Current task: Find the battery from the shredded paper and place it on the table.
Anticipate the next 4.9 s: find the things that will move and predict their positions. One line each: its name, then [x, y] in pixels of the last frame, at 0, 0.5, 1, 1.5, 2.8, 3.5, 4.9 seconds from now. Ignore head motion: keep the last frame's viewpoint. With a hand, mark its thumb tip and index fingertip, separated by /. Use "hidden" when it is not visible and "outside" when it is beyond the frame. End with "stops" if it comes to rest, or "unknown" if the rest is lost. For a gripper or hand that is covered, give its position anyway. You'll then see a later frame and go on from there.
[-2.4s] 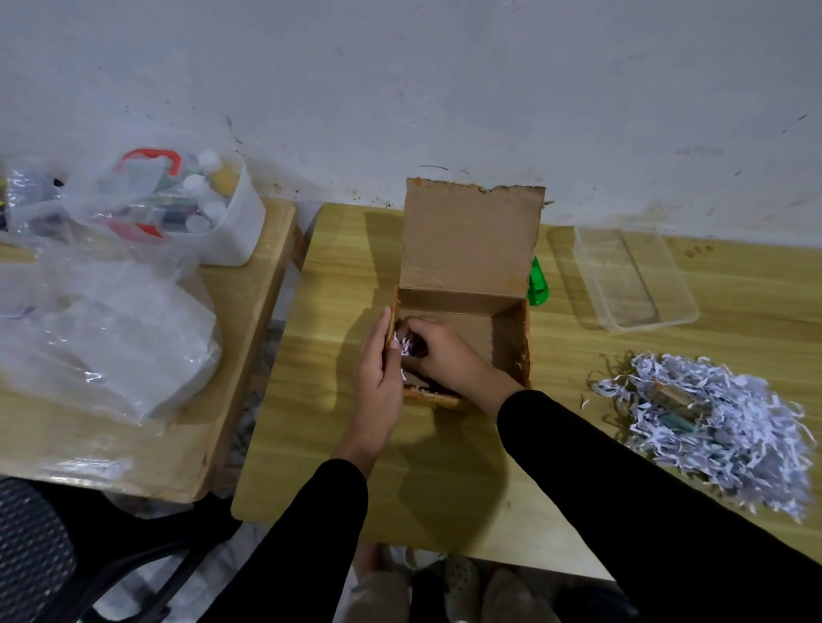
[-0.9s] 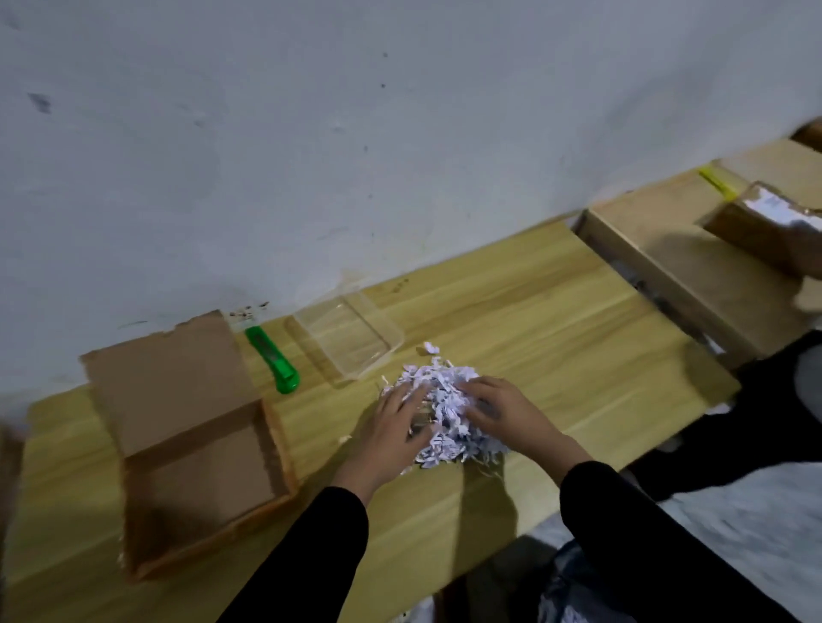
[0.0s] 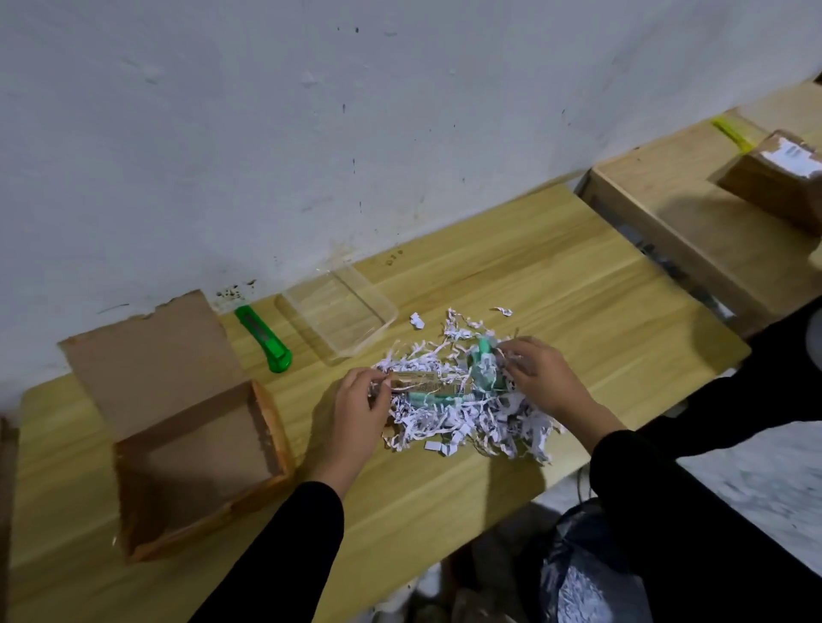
bundle of mint-green batteries: [432, 392] [434, 390] [431, 391] [440, 385] [405, 266] [406, 274] [406, 274]
bundle of mint-green batteries: [485, 364] [485, 364] [485, 364] [485, 364] hidden [498, 366] [449, 260]
left hand: [383, 378]/[385, 374] [404, 407]/[392, 357] [399, 419]/[369, 366] [411, 430]/[375, 370] [426, 400]/[377, 355] [425, 393]/[380, 359] [418, 392]/[377, 358]
right hand: [508, 358]/[497, 343] [472, 384]/[464, 368] [473, 382]/[468, 373] [469, 411]/[462, 367] [400, 273]/[411, 268] [502, 362]/[508, 354] [449, 275]/[454, 256]

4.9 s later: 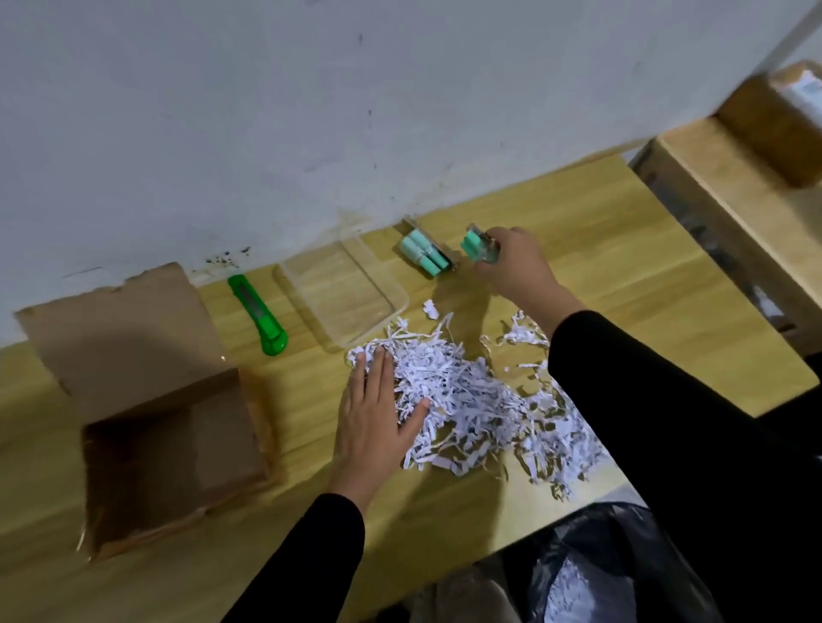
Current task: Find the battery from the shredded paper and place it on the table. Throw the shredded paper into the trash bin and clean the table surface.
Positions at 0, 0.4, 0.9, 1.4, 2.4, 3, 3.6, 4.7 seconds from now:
pile of white shredded paper: [473, 405] [473, 405] [473, 405] [482, 399] [490, 389] [711, 601] outside [569, 602]
left hand: [427, 397]/[384, 350] [423, 391]/[387, 351] [408, 392]/[383, 356] [465, 438]/[424, 343] [453, 402]/[475, 389] outside/[794, 621] outside [702, 557]/[704, 527]
right hand: [477, 261]/[485, 238] [467, 258]/[472, 238] [543, 338]/[553, 306] [536, 465]/[592, 360] [522, 421]/[510, 386] outside outside [738, 605]/[766, 568]

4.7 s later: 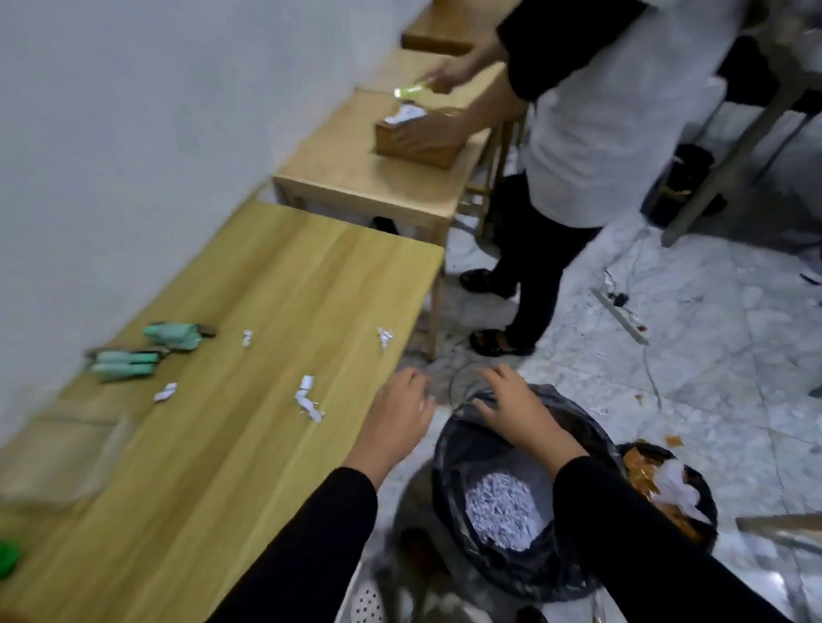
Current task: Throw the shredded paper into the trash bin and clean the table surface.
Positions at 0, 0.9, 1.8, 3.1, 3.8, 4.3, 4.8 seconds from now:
small white paper scraps: [307, 399] [297, 387] [223, 413] [140, 540] [176, 543] [241, 476] [296, 419]
left hand: [432, 391]/[429, 374] [228, 395]/[213, 375] [196, 489]/[173, 470] outside outside [207, 581]/[187, 568] [244, 463]/[224, 445]
right hand: [472, 399]/[475, 367] [258, 407]/[268, 337] [209, 434]/[198, 429] [135, 580]/[105, 565] [179, 576]/[149, 574] [273, 446]/[253, 438] [294, 420]/[286, 392]

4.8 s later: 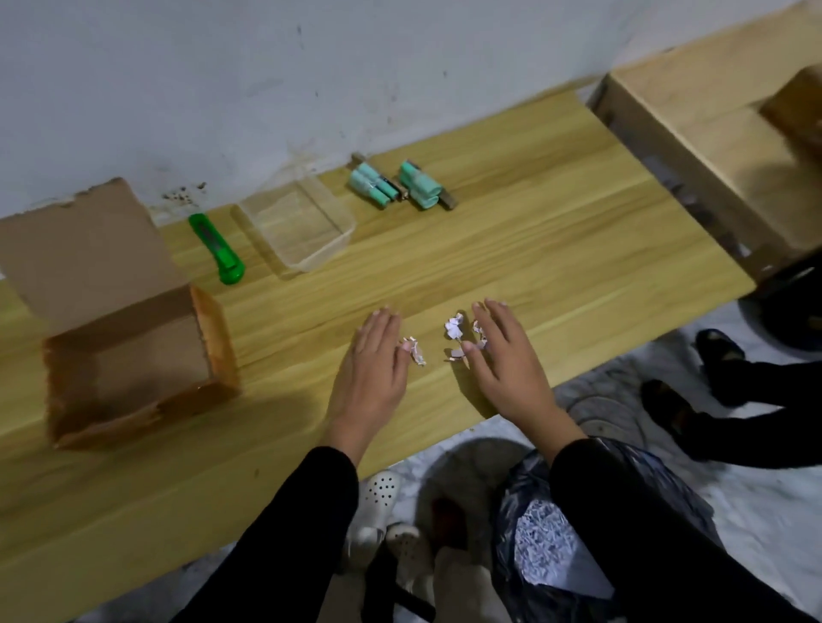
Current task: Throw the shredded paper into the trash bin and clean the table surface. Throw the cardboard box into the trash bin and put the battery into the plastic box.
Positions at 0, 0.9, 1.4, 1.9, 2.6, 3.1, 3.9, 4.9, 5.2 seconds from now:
open brown cardboard box: [122, 334] [122, 334] [122, 334] [122, 334] [122, 334] [236, 256] [721, 595] hidden hidden
small white paper scraps: [462, 337] [413, 380] [680, 516] hidden hidden hidden hidden hidden hidden
left hand: [404, 341]/[396, 311] [343, 350]/[337, 322] [540, 361]/[535, 328] [535, 365]/[531, 331] outside [123, 316]/[127, 279] [672, 552]/[670, 515] [346, 211]/[332, 194] [261, 218]/[231, 212]
right hand: [467, 340]/[473, 307] [415, 379]/[417, 375] [690, 523]/[685, 521] [664, 527]/[688, 511] [193, 341]/[213, 301] [310, 303]/[317, 259] outside [473, 253]/[496, 231] [395, 193]/[417, 162]

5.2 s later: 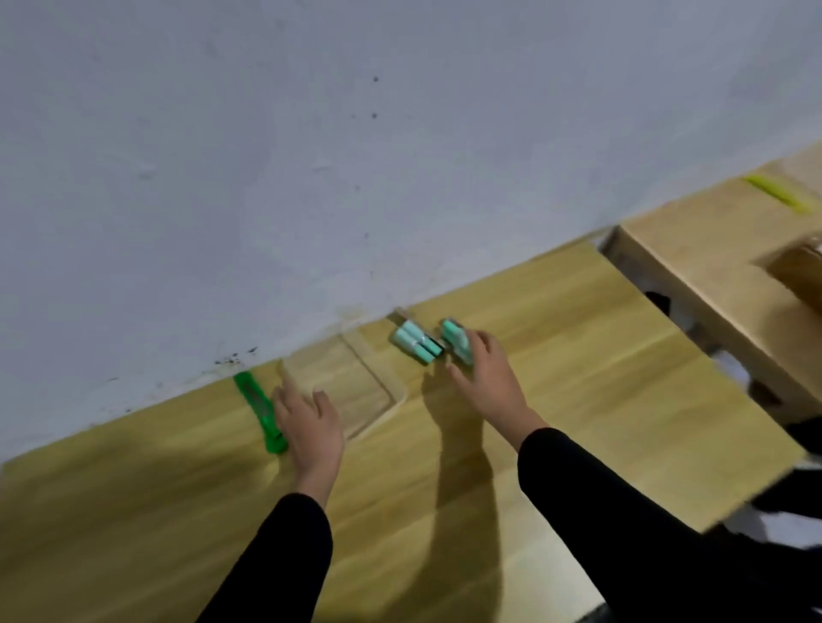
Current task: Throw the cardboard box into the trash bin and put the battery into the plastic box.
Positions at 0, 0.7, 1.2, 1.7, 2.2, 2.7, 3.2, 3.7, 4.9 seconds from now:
bundle of mint-green batteries: [416, 339] [401, 334] [411, 341] [418, 348] [421, 353] [365, 338] [341, 369] [349, 377] [344, 383]
bundle of mint-green batteries: [457, 340] [417, 319] [426, 336] [434, 340] [437, 343] [382, 325] [351, 358] [360, 357] [360, 349]
left hand: [316, 389]/[284, 378] [325, 371]/[304, 349] [325, 374]/[306, 353] [328, 375]/[309, 352] [327, 375]/[308, 353] [324, 374]/[306, 353] stops
right hand: [448, 364]/[466, 330] [390, 344]/[419, 300] [401, 356]/[419, 311] [407, 364]/[430, 325] [408, 368]/[430, 328] [355, 359]/[370, 306] [339, 384]/[339, 330] [363, 362]/[358, 335] [352, 372]/[355, 335]

